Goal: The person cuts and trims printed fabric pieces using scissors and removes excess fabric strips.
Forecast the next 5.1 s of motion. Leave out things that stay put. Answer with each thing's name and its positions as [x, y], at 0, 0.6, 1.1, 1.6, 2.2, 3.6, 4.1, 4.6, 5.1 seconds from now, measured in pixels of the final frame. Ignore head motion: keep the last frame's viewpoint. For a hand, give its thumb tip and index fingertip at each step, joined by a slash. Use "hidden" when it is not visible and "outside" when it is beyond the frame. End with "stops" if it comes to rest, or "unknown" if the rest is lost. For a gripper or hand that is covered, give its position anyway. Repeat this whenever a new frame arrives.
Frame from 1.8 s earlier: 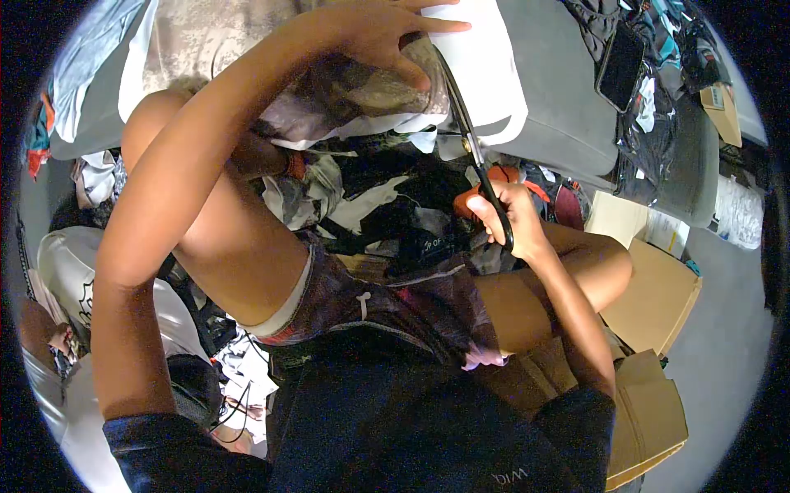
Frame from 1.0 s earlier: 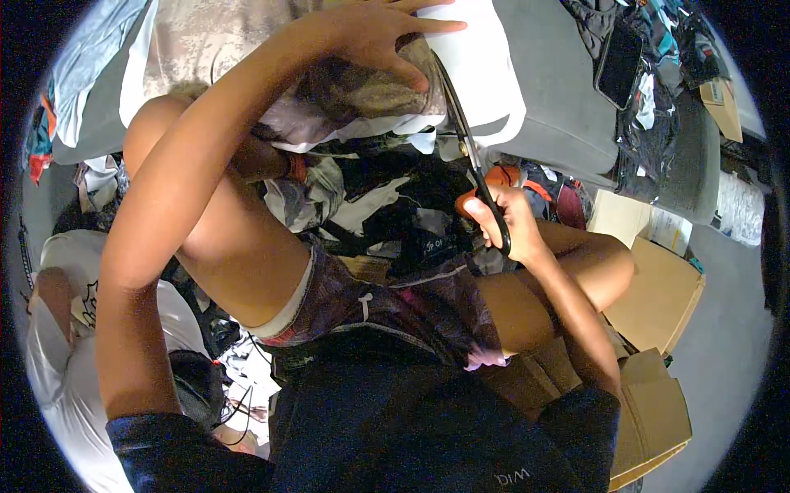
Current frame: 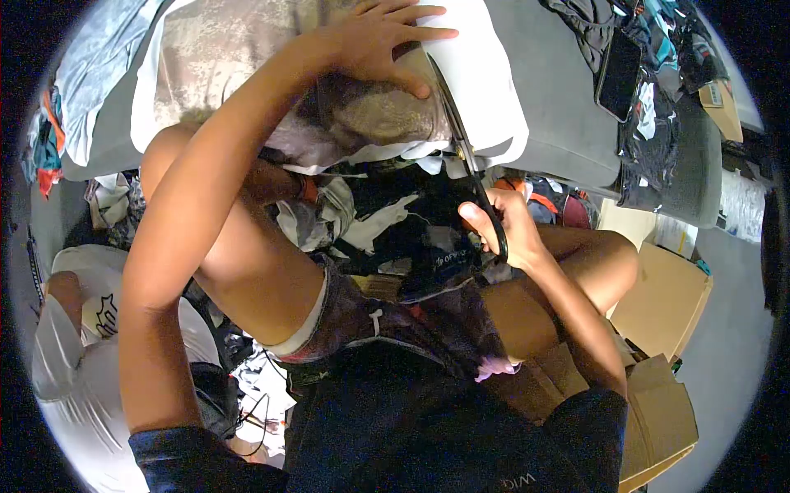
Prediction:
large black tailor scissors: [467, 152] [465, 151] [465, 152] [467, 154] [459, 138] [459, 136] [457, 136] [451, 121] [449, 121]
right hand: [458, 209]/[485, 229] [459, 206]/[487, 230] [459, 208]/[487, 231] [461, 209]/[490, 235] [452, 193]/[478, 221] [451, 193]/[482, 219] [458, 185]/[468, 219] [441, 173]/[468, 210] [441, 175]/[470, 212]

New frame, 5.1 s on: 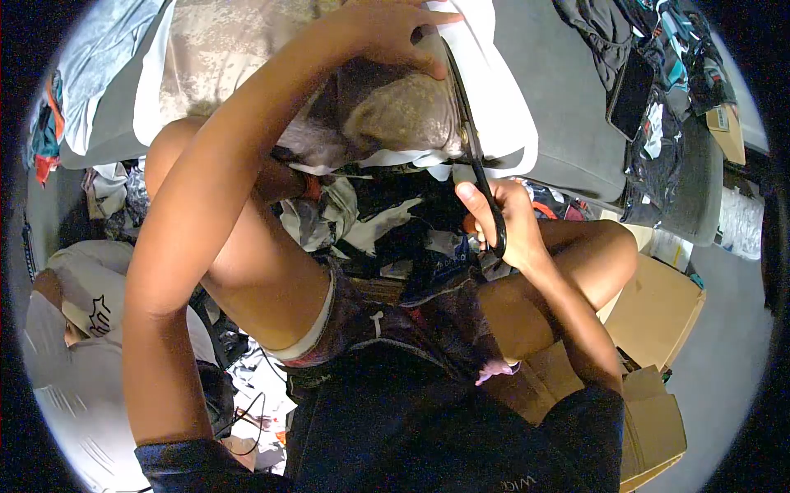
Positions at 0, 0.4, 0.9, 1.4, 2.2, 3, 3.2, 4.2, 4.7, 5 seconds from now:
large black tailor scissors: [469, 133] [471, 133] [469, 133] [468, 124] [465, 108] [467, 109] [467, 108] [464, 90] stops
left hand: [440, 73]/[452, 13] [440, 71]/[448, 11] [440, 71]/[446, 10] [433, 58]/[438, 2] unknown
right hand: [458, 187]/[483, 225] [458, 187]/[485, 225] [458, 188]/[485, 225] [463, 173]/[478, 206] [453, 162]/[475, 194] [459, 162]/[484, 198] [459, 162]/[484, 197] [463, 133]/[484, 175] [464, 130]/[483, 173] [463, 132]/[492, 179]

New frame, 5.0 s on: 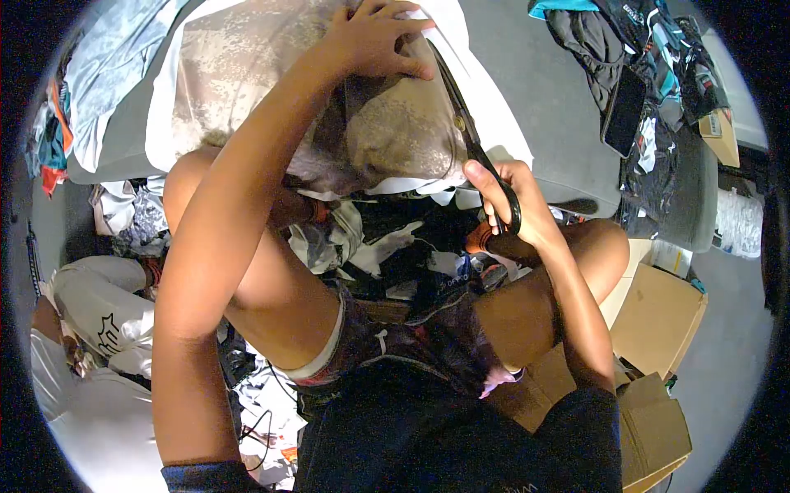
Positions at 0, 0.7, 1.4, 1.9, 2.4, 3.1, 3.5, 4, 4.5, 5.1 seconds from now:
large black tailor scissors: [465, 123] [468, 128] [461, 111] [463, 111] [463, 111] [500, 130] [534, 173] [537, 196] [524, 209] [525, 240]
beige camouflage printed fabric with white border: [331, 99] [334, 97] [332, 93] [333, 93] [324, 92] [312, 90] [292, 100] [298, 99] [292, 101] [271, 108]
right hand: [465, 165]/[493, 207] [473, 169]/[494, 211] [460, 149]/[488, 194] [460, 150]/[493, 196] [464, 149]/[492, 195] [503, 169]/[525, 202] [535, 217]/[550, 239] [537, 252]/[550, 267] [523, 267]/[533, 265] [525, 291]/[528, 290]

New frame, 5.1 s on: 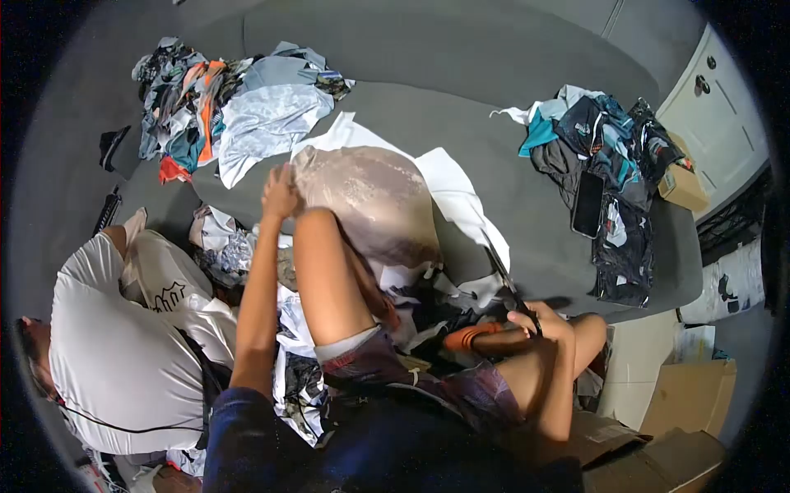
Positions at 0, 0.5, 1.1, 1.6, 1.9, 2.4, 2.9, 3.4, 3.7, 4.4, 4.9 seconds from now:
large black tailor scissors: [507, 282] [457, 277] [438, 237] [434, 227] [434, 226] [434, 225] [432, 224] [434, 224] [435, 224] [439, 226] [438, 211]
left hand: [298, 189]/[291, 166] [413, 195]/[422, 178] [421, 207]/[437, 176] [419, 209]/[438, 174] unknown
right hand: [510, 315]/[516, 325] [456, 302]/[454, 325] [434, 258]/[443, 282] [428, 246]/[446, 273] [431, 243]/[446, 271] [430, 243]/[446, 272] [430, 242]/[447, 272] [433, 243]/[451, 273] [435, 244]/[453, 274] [443, 243]/[453, 272] [438, 228]/[454, 255]

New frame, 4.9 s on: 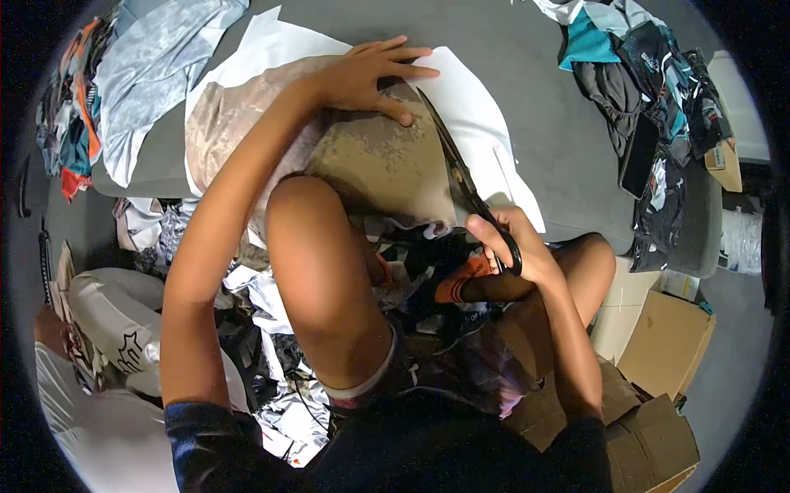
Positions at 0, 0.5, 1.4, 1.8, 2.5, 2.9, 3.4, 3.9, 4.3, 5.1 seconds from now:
large black tailor scissors: [463, 176] [462, 170] [464, 171] [467, 178] [463, 143] [467, 148] [468, 145] [482, 146] [468, 129] [470, 126]
left hand: [404, 121]/[436, 74] [401, 123]/[435, 70] [403, 123]/[435, 70] [393, 105]/[423, 64] [390, 107]/[425, 60] [393, 107]/[427, 60] [391, 107]/[426, 60] [396, 104]/[422, 56] unknown
right hand: [470, 218]/[490, 250] [469, 217]/[491, 248] [470, 220]/[501, 252] [485, 225]/[496, 250] [478, 185]/[500, 212] [481, 192]/[508, 213] [483, 188]/[504, 209] [506, 190]/[531, 203] [487, 173]/[518, 185] [490, 167]/[522, 177]

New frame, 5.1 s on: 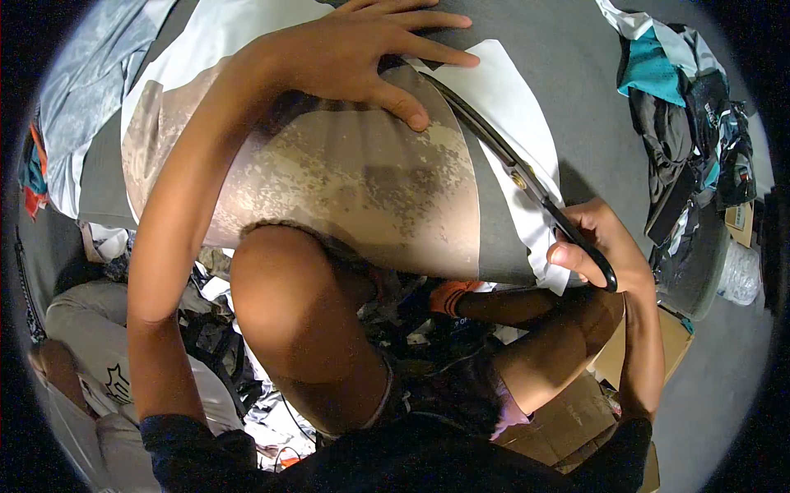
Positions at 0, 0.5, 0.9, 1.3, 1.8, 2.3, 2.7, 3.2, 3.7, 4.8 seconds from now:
large black tailor scissors: [523, 177] [534, 193] [527, 175] [522, 169] [523, 169] [524, 168] [526, 168] [524, 157] [517, 152] [518, 147]
beige camouflage printed fabric with white border: [306, 158] [306, 156] [302, 152] [301, 151] [303, 150] [305, 149] [307, 149] [303, 147] [302, 145] [305, 140]
left hand: [421, 133]/[473, 54] [419, 128]/[465, 51] [423, 99]/[426, 55] [415, 100]/[413, 53] [422, 108]/[422, 59] [413, 107]/[419, 61] [415, 107]/[421, 61] [409, 93]/[410, 54] stops
right hand: [545, 257]/[571, 257] [557, 273]/[577, 270] [563, 257]/[579, 251] [553, 251]/[576, 247] [548, 254]/[572, 244] [550, 252]/[574, 246] [551, 250]/[573, 243] [561, 238]/[585, 233] [551, 239]/[578, 226] [554, 222]/[582, 222]

